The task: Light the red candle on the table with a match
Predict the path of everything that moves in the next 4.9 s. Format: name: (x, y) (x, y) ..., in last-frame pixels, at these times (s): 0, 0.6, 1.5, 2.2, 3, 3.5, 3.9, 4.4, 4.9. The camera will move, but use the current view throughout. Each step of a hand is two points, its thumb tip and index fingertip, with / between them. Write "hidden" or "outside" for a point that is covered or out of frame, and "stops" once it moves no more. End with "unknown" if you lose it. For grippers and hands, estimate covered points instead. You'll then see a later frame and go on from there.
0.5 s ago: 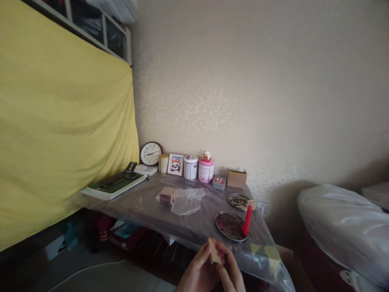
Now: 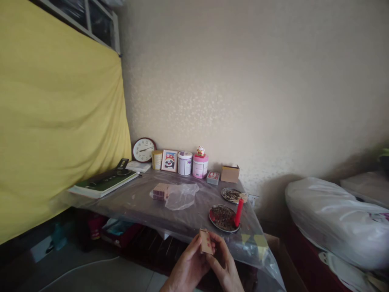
small brown matchbox: (206, 243) (213, 260) (206, 260) (206, 262) (207, 270) (205, 262) stops
left hand: (200, 238)/(207, 236) (208, 248)/(218, 249) (205, 251)/(215, 254) (207, 255)/(214, 250) (209, 264)/(214, 254) (207, 255)/(209, 243) (205, 253)/(209, 241) (206, 257)/(210, 244) (206, 253)/(209, 243)
right hand: (209, 252)/(209, 234) (221, 244)/(219, 251) (219, 248)/(216, 253) (217, 251)/(215, 253) (218, 263)/(217, 271) (217, 255)/(214, 256) (223, 247)/(223, 251) (222, 254)/(223, 259) (222, 251)/(223, 257)

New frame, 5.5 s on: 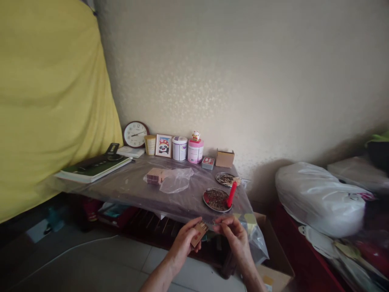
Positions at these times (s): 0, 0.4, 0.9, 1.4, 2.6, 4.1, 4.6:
small brown matchbox: (199, 234) (196, 228) (196, 226) (197, 227) (199, 228) (205, 227) (209, 226)
left hand: (198, 230)/(200, 219) (195, 223)/(197, 212) (194, 222)/(196, 209) (196, 223)/(198, 210) (196, 221)/(199, 212) (195, 218)/(199, 217) (204, 229)/(207, 218)
right hand: (223, 221)/(224, 226) (207, 230)/(207, 222) (196, 240)/(200, 221) (197, 240)/(201, 221) (202, 238)/(205, 221) (210, 236)/(211, 222) (213, 233)/(213, 222)

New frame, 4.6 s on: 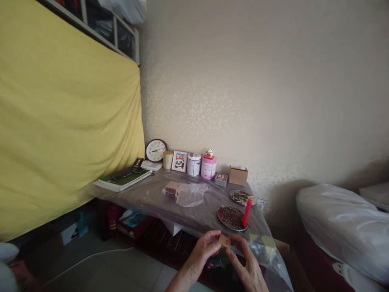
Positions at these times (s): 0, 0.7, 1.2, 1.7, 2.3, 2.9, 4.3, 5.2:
right hand: (229, 249)/(229, 239) (229, 250)/(229, 240) (229, 251)/(228, 241) (247, 240)/(244, 236) (243, 240)/(241, 238) (235, 245)/(233, 241) (232, 244)/(229, 240) (234, 241)/(231, 242)

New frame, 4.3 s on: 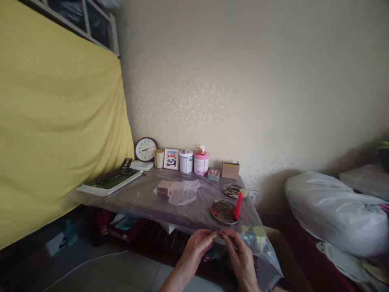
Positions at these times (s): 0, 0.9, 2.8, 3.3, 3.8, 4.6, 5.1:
small brown matchbox: (213, 235) (214, 236) (207, 228) (206, 221) stops
wooden matchstick: (219, 233) (220, 234) (247, 219) (254, 210) (255, 197) (250, 194) (251, 194)
left hand: (211, 237)/(213, 233) (211, 236)/(213, 235) (204, 227)/(205, 227) (203, 220)/(204, 220) (197, 220)/(199, 218) stops
right hand: (225, 238)/(222, 235) (226, 236)/(223, 236) (256, 224)/(253, 226) (264, 213)/(260, 217) (263, 199)/(261, 202) (259, 197)/(258, 198) (258, 198)/(259, 199)

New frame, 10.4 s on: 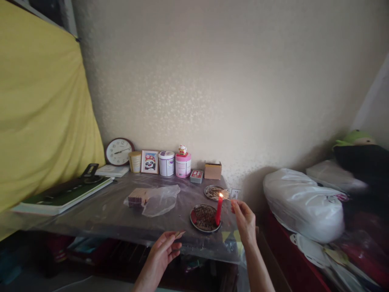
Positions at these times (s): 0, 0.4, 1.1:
wooden matchstick: (227, 199) (233, 196) (244, 204)
right hand: (234, 201)/(231, 204) (240, 200)/(238, 204) (251, 207)/(250, 207)

